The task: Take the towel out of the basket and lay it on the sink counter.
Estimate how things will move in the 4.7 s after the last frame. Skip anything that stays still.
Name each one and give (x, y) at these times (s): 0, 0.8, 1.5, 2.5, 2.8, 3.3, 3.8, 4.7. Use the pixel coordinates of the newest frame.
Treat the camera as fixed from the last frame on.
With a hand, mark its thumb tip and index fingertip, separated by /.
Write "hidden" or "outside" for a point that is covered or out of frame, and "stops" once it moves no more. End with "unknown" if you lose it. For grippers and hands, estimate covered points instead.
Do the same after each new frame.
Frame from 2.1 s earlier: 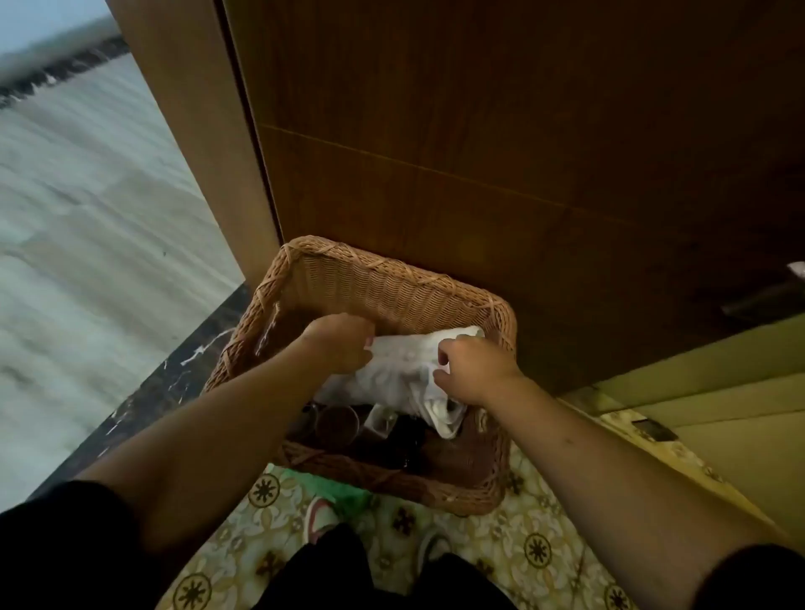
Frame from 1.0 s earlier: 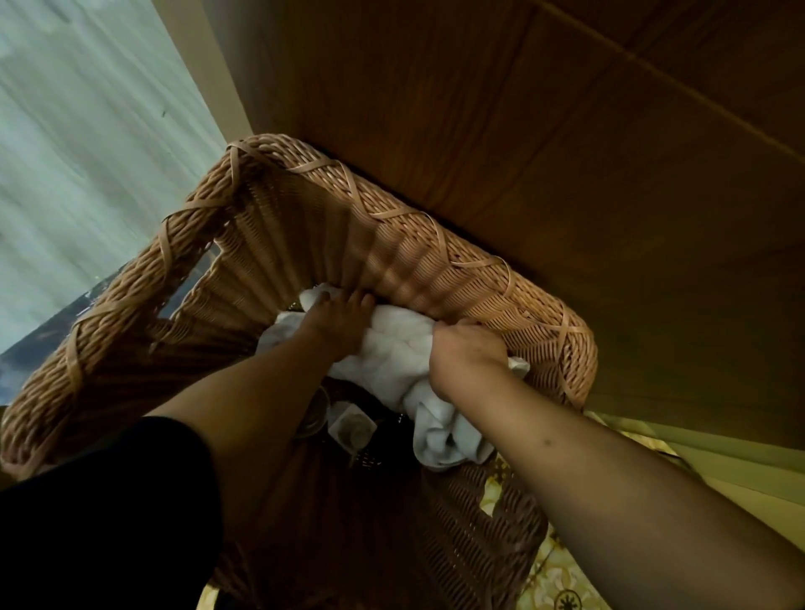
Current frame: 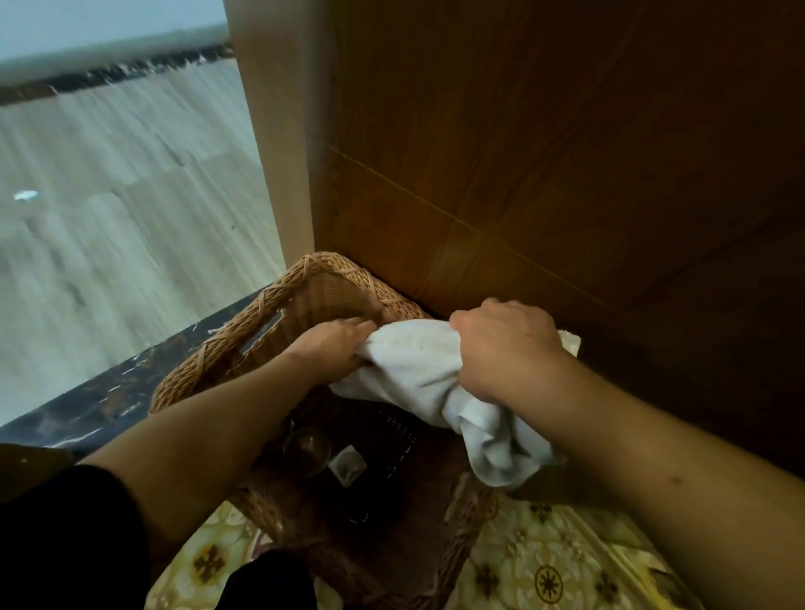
white towel: (434, 377) (234, 438) hidden hidden hidden hidden hidden hidden
left hand: (372, 356)/(373, 339) (58, 345)/(33, 304) unknown
right hand: (471, 359)/(460, 332) (308, 287)/(277, 229) unknown

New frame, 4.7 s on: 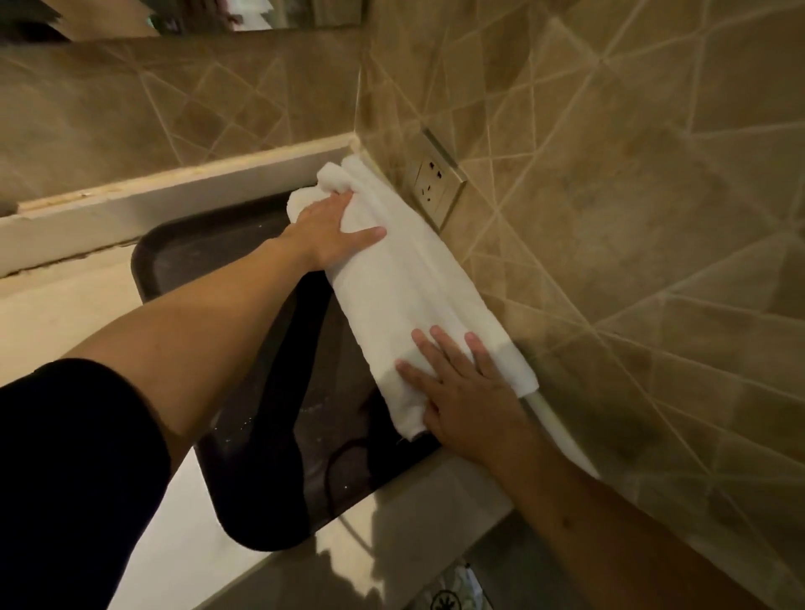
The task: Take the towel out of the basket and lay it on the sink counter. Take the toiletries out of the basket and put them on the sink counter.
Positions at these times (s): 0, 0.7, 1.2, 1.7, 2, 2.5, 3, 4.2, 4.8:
white towel: (405, 296) (395, 258) stops
left hand: (386, 227)/(349, 193) (597, 572)/(580, 544) unknown
right hand: (423, 405)/(404, 358) outside unknown

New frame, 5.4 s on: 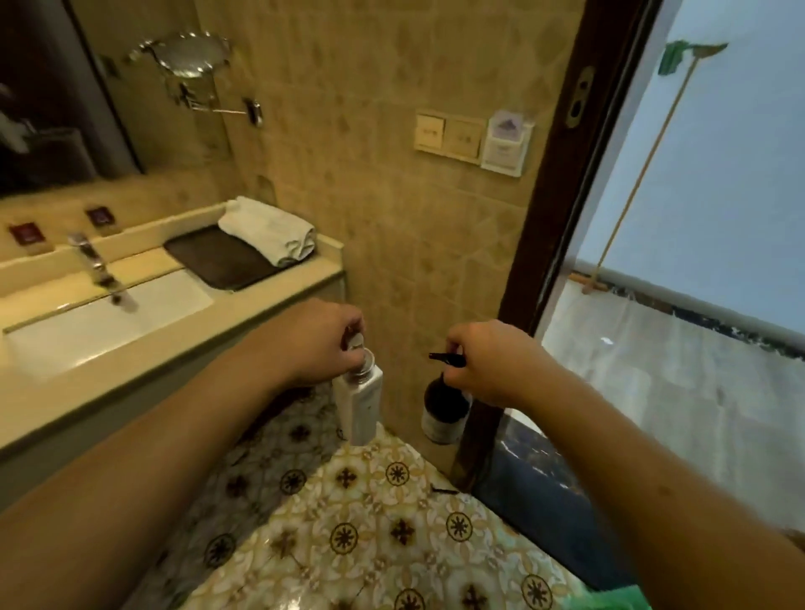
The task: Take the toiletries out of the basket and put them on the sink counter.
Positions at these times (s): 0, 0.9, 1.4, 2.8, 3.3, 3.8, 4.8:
white pump bottle: (358, 396) (204, 282) (212, 216) (174, 201) (173, 198) (167, 172) hidden
dark pump bottle: (445, 405) (259, 289) (259, 227) (191, 223) (190, 223) hidden hidden
left hand: (368, 355)/(361, 342) (199, 259)/(188, 252) (197, 193)/(189, 188) (171, 186)/(169, 183) (176, 182)/(169, 174) (200, 195)/(196, 194) (506, 407)/(511, 407)
right hand: (438, 371)/(445, 363) (252, 265)/(254, 262) (251, 203)/(249, 201) (183, 204)/(182, 203) (188, 208)/(184, 200) (209, 197)/(213, 197) (523, 439)/(536, 444)

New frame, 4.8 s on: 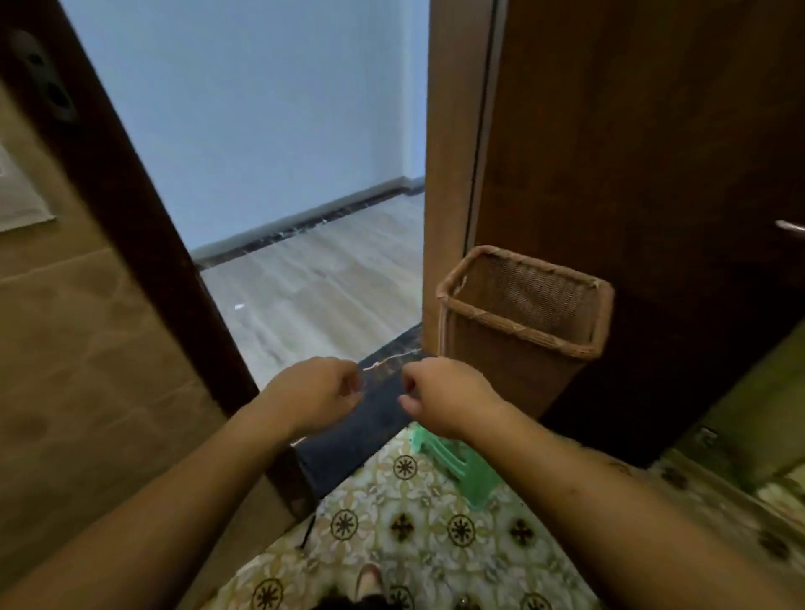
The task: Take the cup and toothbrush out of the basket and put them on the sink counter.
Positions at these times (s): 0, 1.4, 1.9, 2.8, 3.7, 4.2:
clear plastic cup with wrapped toothbrush: hidden (499, 305) (468, 340) (478, 309) (444, 250) (238, 579)
empty clear plastic cup: hidden (517, 316) (495, 356) (506, 338) (475, 257) (309, 482)
left hand: (362, 392)/(360, 388) (498, 298)/(493, 300) (484, 341)/(471, 346) (485, 320)/(485, 321) (448, 250)/(439, 253) (259, 569)/(255, 585)
right hand: (398, 390)/(400, 382) (524, 297)/(523, 299) (501, 346)/(501, 350) (512, 325)/(511, 329) (471, 241)/(471, 249) (302, 446)/(328, 452)

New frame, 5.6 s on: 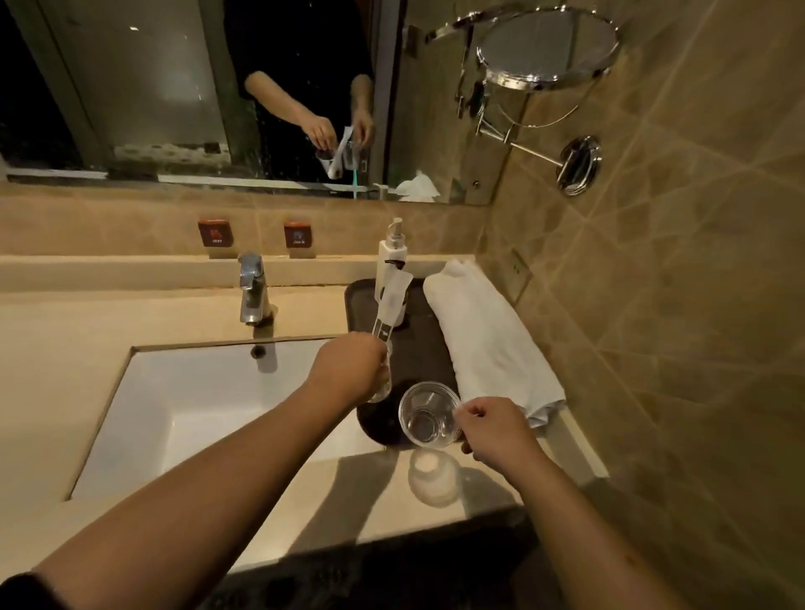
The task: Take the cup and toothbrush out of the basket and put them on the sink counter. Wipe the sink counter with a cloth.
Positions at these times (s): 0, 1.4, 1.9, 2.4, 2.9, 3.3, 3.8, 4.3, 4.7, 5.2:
clear plastic cup with wrapped toothbrush: (379, 365) (402, 323) (399, 336) (396, 339) (398, 339) (398, 339) (398, 339) (398, 339) hidden hidden
empty clear plastic cup: (430, 415) (413, 373) (413, 375) (413, 375) (414, 376) (414, 376) (414, 376) hidden hidden hidden
left hand: (384, 367)/(378, 363) (419, 328)/(405, 331) (399, 325)/(395, 317) (385, 330)/(381, 323) (362, 351)/(356, 360) (318, 418)/(307, 426) outside outside outside outside
right hand: (460, 413)/(458, 433) (429, 365)/(427, 372) (429, 365)/(426, 372) (428, 367)/(427, 373) (436, 353)/(441, 348) (374, 361)/(379, 363) (165, 514)/(182, 517) outside outside outside

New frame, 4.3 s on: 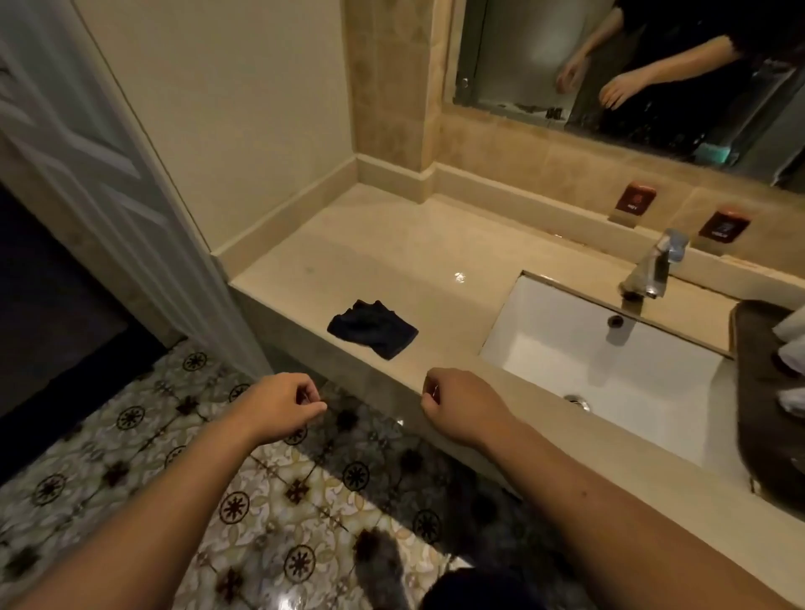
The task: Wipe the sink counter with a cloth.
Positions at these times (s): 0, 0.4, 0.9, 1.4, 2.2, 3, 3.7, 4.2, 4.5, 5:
dark cloth: (372, 328) (359, 322) (367, 339) (373, 338) (445, 319) (389, 289) (458, 270) (392, 272) (450, 294) (425, 255)
left hand: (326, 405)/(316, 408) (329, 323)/(323, 313) (346, 282)/(345, 260) (343, 282)/(352, 246) (342, 278)/(360, 230) unknown
right hand: (424, 394)/(427, 397) (372, 323)/(374, 307) (347, 322)/(345, 306) (337, 314)/(366, 295) (421, 284)/(459, 291) (363, 265)/(378, 254) (435, 245)/(452, 241) (365, 251)/(378, 239) (424, 274)/(440, 267) (399, 231)/(413, 229)

